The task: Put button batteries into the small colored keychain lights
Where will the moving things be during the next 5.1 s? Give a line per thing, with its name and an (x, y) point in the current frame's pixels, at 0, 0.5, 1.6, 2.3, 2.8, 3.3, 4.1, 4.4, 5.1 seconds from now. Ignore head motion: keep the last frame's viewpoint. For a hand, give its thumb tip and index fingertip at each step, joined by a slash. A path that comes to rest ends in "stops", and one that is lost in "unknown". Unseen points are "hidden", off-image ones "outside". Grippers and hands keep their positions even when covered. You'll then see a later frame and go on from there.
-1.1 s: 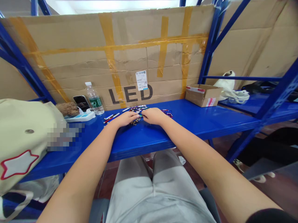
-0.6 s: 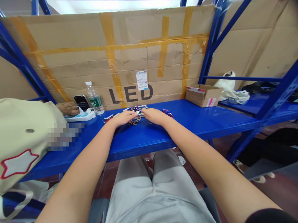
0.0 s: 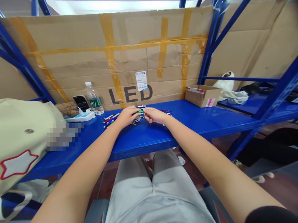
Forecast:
small silver keychain light end piece: hidden hidden (153, 114) (155, 110) (143, 110) (141, 113) hidden hidden hidden
right hand: (142, 108)/(145, 115) (143, 104)/(146, 115) (155, 113)/(156, 113) (155, 110)/(156, 111) (143, 113)/(143, 112) (141, 117)/(143, 116) (145, 111)/(146, 111) (145, 112)/(146, 113) (145, 108)/(145, 112)

